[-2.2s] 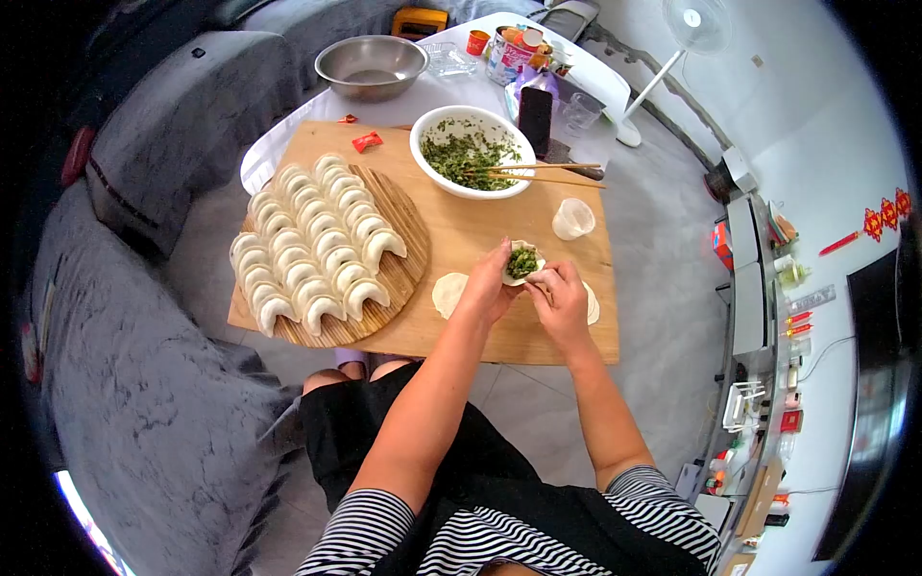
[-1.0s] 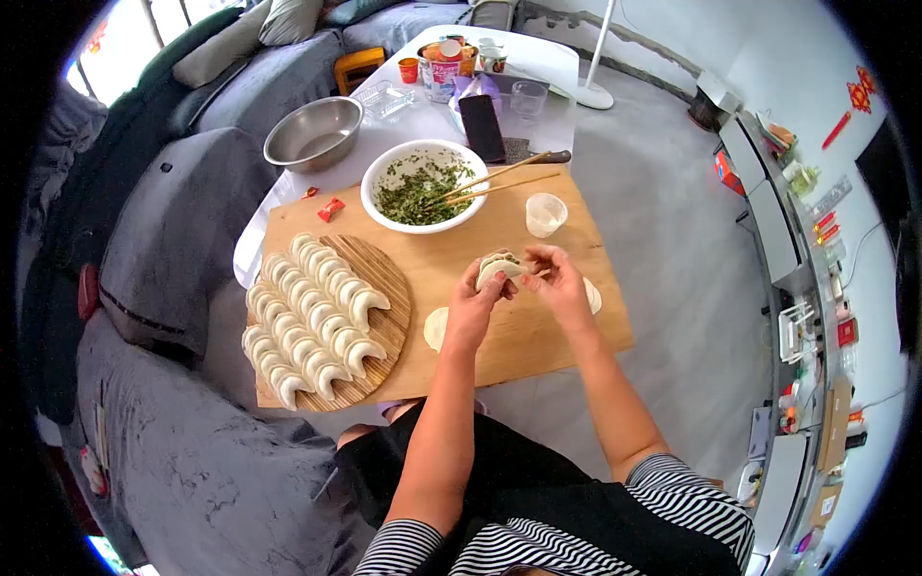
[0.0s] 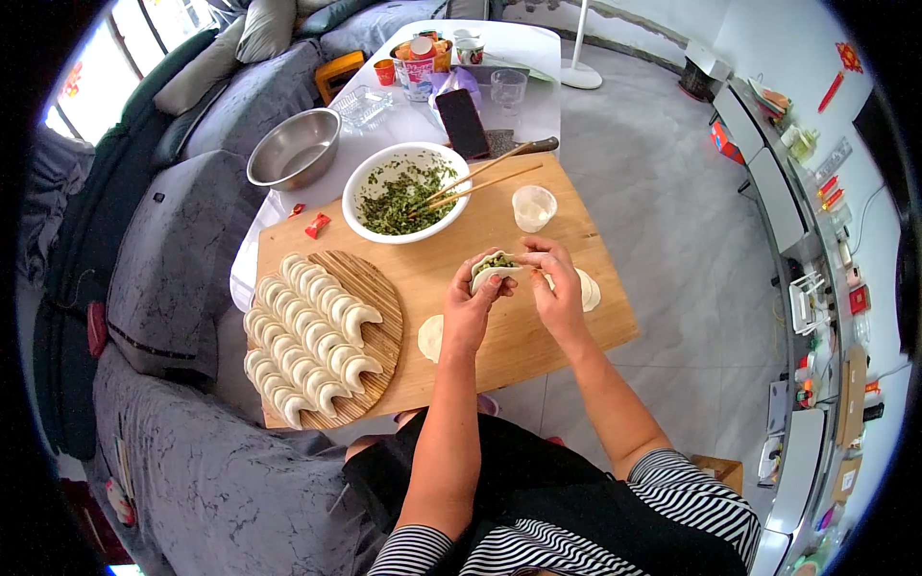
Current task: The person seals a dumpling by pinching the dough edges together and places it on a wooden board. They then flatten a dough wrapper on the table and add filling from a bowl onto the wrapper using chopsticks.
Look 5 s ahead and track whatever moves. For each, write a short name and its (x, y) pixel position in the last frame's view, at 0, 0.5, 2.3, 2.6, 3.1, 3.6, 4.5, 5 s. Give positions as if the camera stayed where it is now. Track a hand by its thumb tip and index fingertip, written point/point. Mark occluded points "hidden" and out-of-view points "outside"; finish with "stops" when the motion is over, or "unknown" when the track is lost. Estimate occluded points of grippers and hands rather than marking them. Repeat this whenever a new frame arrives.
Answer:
right hand: (536, 272)/(522, 259) (532, 272)/(509, 260) (507, 262)/(507, 264) (508, 264)/(507, 261) (503, 262)/(504, 258) (503, 266)/(503, 255) (511, 263)/(509, 261) (517, 263)/(518, 262)

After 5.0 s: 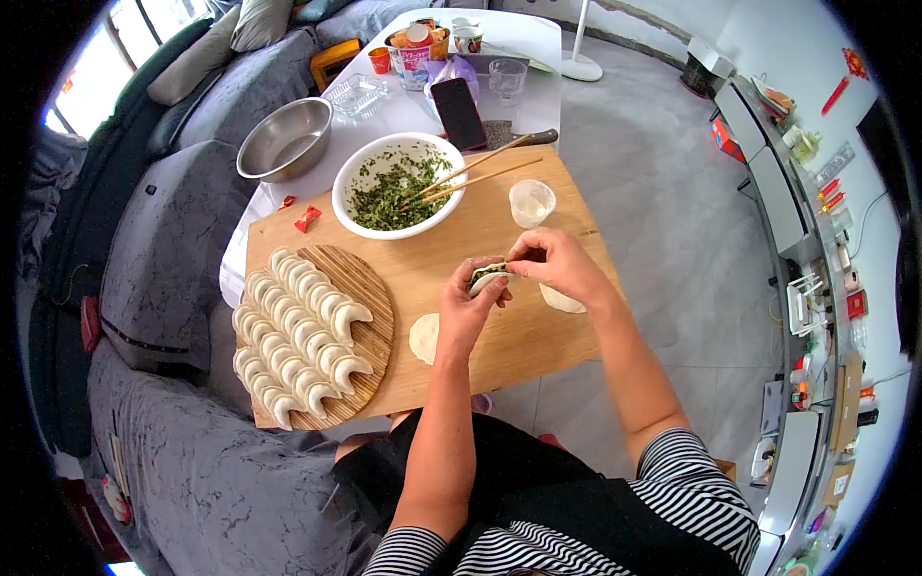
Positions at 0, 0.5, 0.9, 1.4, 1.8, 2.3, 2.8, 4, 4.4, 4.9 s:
left hand: (503, 278)/(501, 262) (496, 275)/(496, 260) (495, 273)/(495, 260) (485, 269)/(488, 256) (484, 268)/(486, 258) (487, 270)/(487, 258) (490, 269)/(482, 249) (491, 269)/(489, 261) stops
right hand: (513, 263)/(514, 262) (513, 263)/(511, 263) (513, 262)/(511, 260) (502, 268)/(503, 262) (502, 261)/(502, 259) (498, 264)/(502, 260) (501, 263)/(500, 257) stops

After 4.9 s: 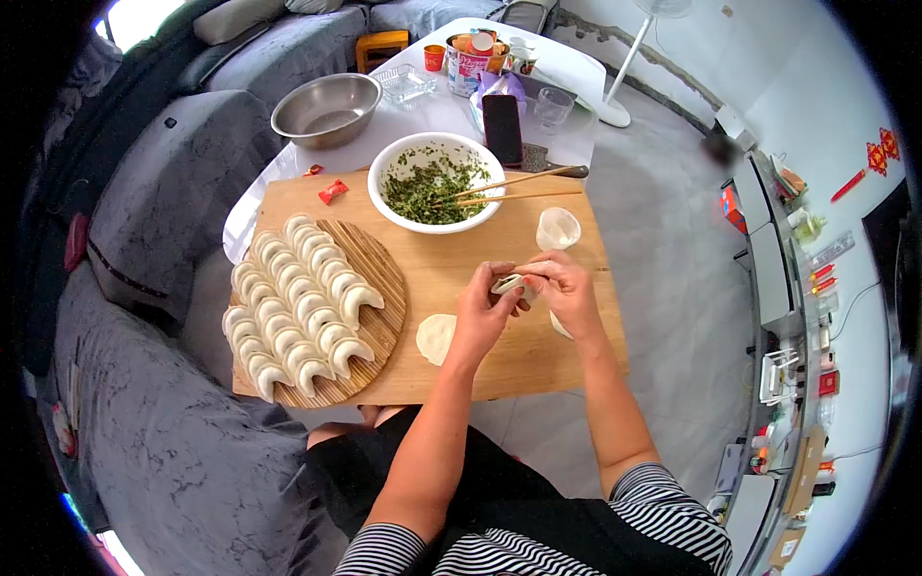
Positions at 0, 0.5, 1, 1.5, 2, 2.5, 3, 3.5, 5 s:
filled dumpling: (511, 285) (509, 285) (507, 288) (507, 287) (510, 283) (516, 282) (532, 285) (529, 288) (524, 298)
left hand: (519, 288)/(515, 271) (520, 292)/(514, 267) (519, 293)/(512, 263) (519, 293)/(511, 260) (518, 296)/(511, 261) (501, 278)/(502, 272) (503, 278)/(502, 284) (503, 278)/(500, 290) (510, 286)/(506, 288)
right hand: (528, 277)/(526, 274) (522, 282)/(522, 279) (516, 283)/(517, 281) (512, 283)/(514, 280) (502, 283)/(505, 281) (518, 286)/(513, 272) (532, 286)/(531, 280) (528, 288)/(526, 284) (513, 303)/(516, 278)

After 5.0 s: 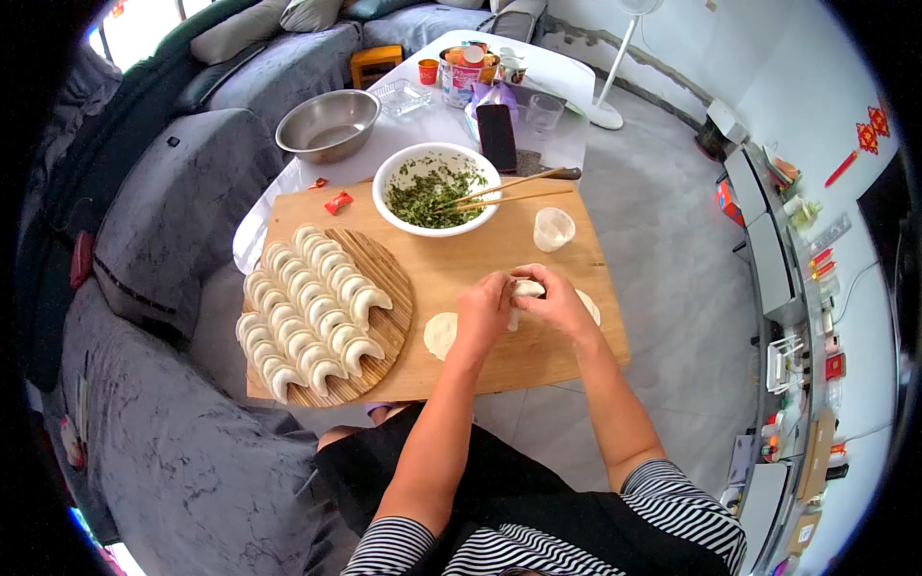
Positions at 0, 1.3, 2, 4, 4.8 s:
filled dumpling: (524, 292) (519, 277) (507, 293) (385, 319) (385, 319)
round dough wrapper: (441, 334) (441, 334) (441, 334) (441, 334) (487, 312)
left hand: (510, 281)/(506, 284) (497, 277)/(498, 278) (489, 294)/(481, 296) (385, 267)/(384, 266) (461, 255)/(460, 263)
right hand: (514, 297)/(515, 274) (512, 286)/(516, 254) (500, 307)/(497, 292) (396, 306)/(398, 291) (493, 308)/(502, 296)

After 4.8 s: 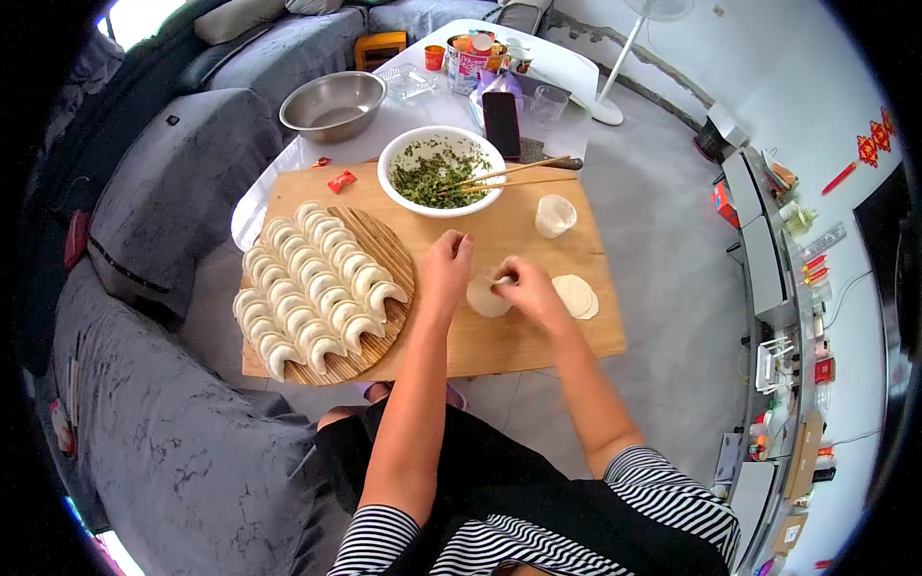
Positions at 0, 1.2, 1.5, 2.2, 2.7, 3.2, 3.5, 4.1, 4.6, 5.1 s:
round dough wrapper: (488, 294) (443, 224) (432, 227) (433, 226) (430, 225) (428, 226) (427, 227) (426, 222) (427, 219) (425, 207)
pair of wooden chopsticks: (509, 177) (505, 157) (491, 147) (459, 147) (483, 144) (507, 154) (516, 169) (524, 192) (510, 200) (522, 193)
left hand: (466, 236)/(464, 244) (431, 217)/(440, 212) (428, 222)/(435, 215) (424, 223)/(428, 218) (423, 223)/(429, 216) (419, 223)/(423, 218) (415, 224)/(419, 219) (414, 219)/(421, 213) (419, 218)/(425, 213) (418, 207)/(423, 200)
right hand: (495, 290)/(504, 278) (509, 132)/(503, 136) (476, 132)/(481, 139) (443, 133)/(447, 139) (460, 132)/(464, 137) (484, 141)/(489, 149) (496, 154)/(501, 165) (507, 173)/(509, 184) (499, 183)/(498, 193) (514, 177)/(511, 184)

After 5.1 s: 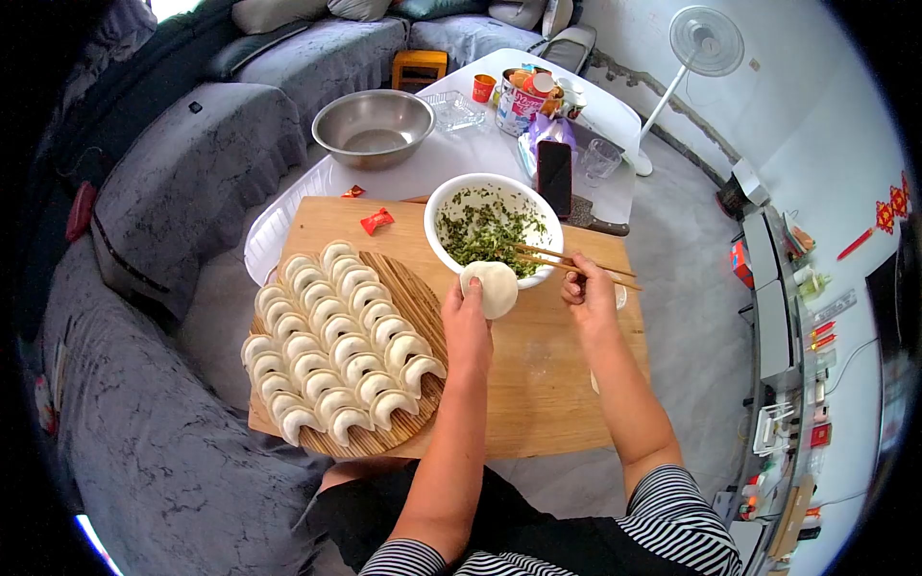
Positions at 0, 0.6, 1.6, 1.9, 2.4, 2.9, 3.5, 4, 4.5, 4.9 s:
round dough wrapper: (490, 288) (488, 258) (444, 259) (438, 260) (438, 261) (438, 259) (480, 247) (488, 248) stops
pair of wooden chopsticks: (576, 265) (574, 304) (568, 237) (584, 249) (567, 273) (561, 273) (568, 271) (576, 300) (587, 292) (596, 291)
left hand: (474, 278)/(477, 267) (452, 246)/(472, 229) (400, 254)/(424, 237) (399, 254)/(423, 236) (401, 257)/(421, 239) (395, 259)/(421, 239) (441, 238)/(461, 217) (446, 239)/(468, 219) stops
right hand: (576, 252)/(572, 259) (568, 291)/(569, 293) (549, 229)/(551, 237) (575, 234)/(575, 247) (563, 256)/(560, 265) (561, 258)/(555, 267) (579, 262)/(571, 266) (569, 288)/(574, 285) (578, 277)/(579, 279) (583, 272)/(584, 274)

